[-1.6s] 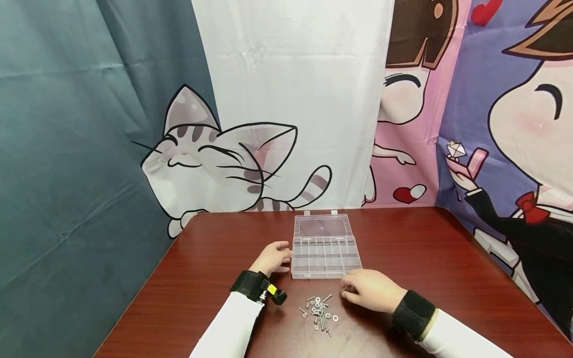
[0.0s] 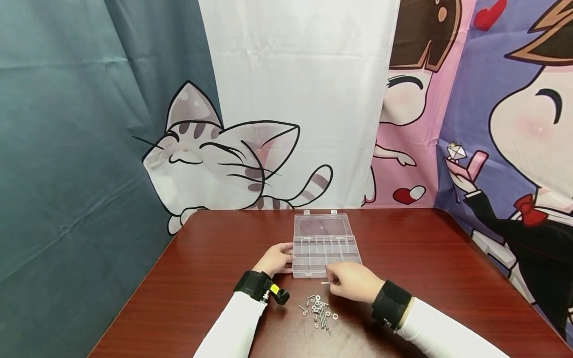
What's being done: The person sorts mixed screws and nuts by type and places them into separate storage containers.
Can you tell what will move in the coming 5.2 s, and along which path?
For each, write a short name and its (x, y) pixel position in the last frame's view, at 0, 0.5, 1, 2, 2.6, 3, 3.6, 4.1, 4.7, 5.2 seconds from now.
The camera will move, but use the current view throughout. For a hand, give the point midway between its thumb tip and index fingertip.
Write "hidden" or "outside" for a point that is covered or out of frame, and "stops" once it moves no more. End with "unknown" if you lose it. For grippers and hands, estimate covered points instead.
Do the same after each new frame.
long silver screw: (327, 283) (311, 252) hidden hidden hidden hidden hidden hidden hidden hidden
long silver screw: hidden hidden hidden hidden hidden hidden hidden (323, 300) (316, 270) (305, 249)
right hand: (327, 284) (307, 256) (301, 253) (300, 253) (312, 279) (319, 299) (322, 301) (322, 300) (310, 272) (296, 249)

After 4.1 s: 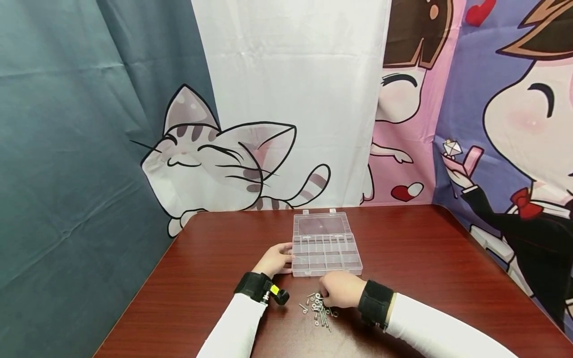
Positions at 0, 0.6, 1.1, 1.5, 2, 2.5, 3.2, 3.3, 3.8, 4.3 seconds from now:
long silver screw: (322, 298) (315, 268) (303, 248) hidden hidden hidden hidden hidden hidden hidden
right hand: (321, 299) (309, 271) (295, 248) (293, 250) (296, 252) (294, 252) (297, 250) (299, 255) (311, 303) (314, 323)

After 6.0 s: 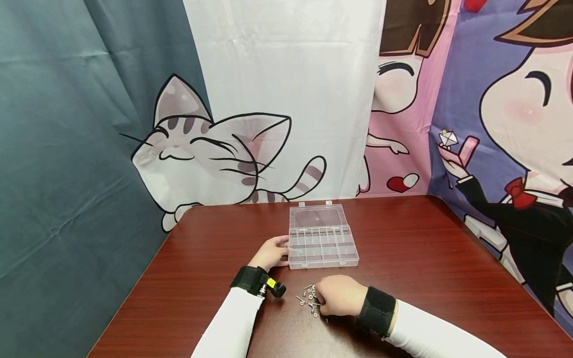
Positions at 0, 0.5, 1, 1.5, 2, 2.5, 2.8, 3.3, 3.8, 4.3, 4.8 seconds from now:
long silver screw: (317, 304) (318, 305) (317, 294) (309, 263) (299, 241) hidden hidden hidden hidden hidden hidden
right hand: (319, 307) (318, 307) (315, 295) (306, 266) (293, 243) (291, 243) (292, 244) (291, 245) (290, 244) (299, 253) (316, 292)

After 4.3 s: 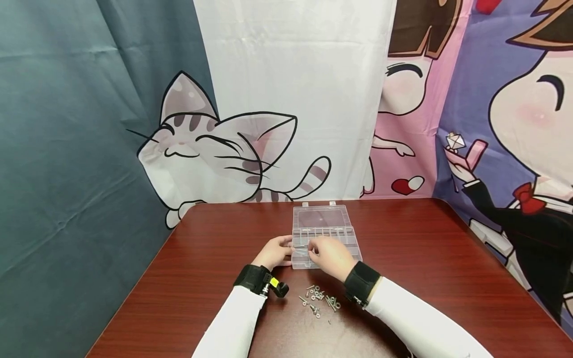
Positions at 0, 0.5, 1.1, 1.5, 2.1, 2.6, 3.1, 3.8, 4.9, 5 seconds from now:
long silver screw: (330, 304) (330, 304) hidden hidden (331, 300) (326, 278) (307, 248) hidden hidden hidden
right hand: (302, 254) (320, 293) (330, 307) (334, 310) (332, 302) (320, 278) (298, 249) (290, 245) stops

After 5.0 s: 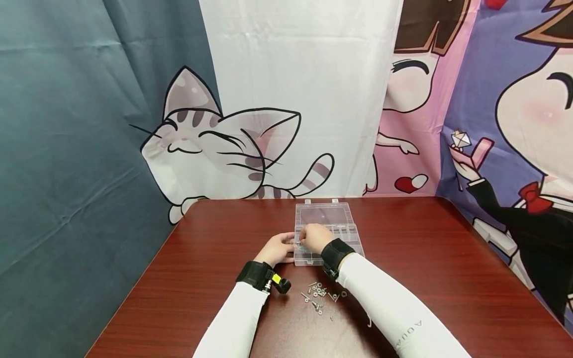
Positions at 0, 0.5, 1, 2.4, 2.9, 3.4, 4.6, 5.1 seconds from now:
long silver screw: (304, 295) (304, 295) (304, 295) (302, 294) (302, 278) (308, 255) hidden hidden
right hand: (295, 242) (294, 240) (296, 268) (300, 296) (298, 279) (302, 257) (296, 244) (295, 243)

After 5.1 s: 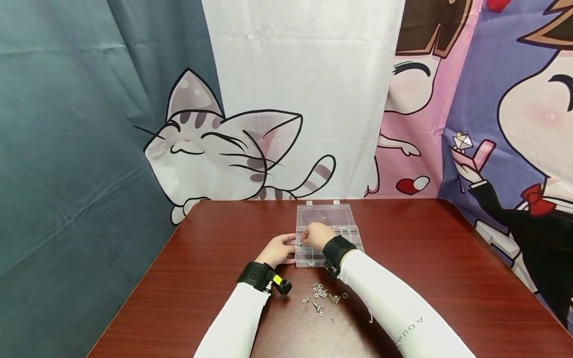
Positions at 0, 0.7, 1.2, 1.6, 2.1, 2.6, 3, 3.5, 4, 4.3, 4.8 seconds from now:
short silver screw: (338, 298) (338, 298) (338, 298) (338, 298) (337, 297) (336, 297) (335, 296) (327, 271) (311, 253) (304, 251) hidden
right hand: (296, 244) (299, 242) (311, 260) (334, 294) (337, 301) (336, 301) (336, 300) (322, 275) (304, 255) (296, 254) (295, 257)

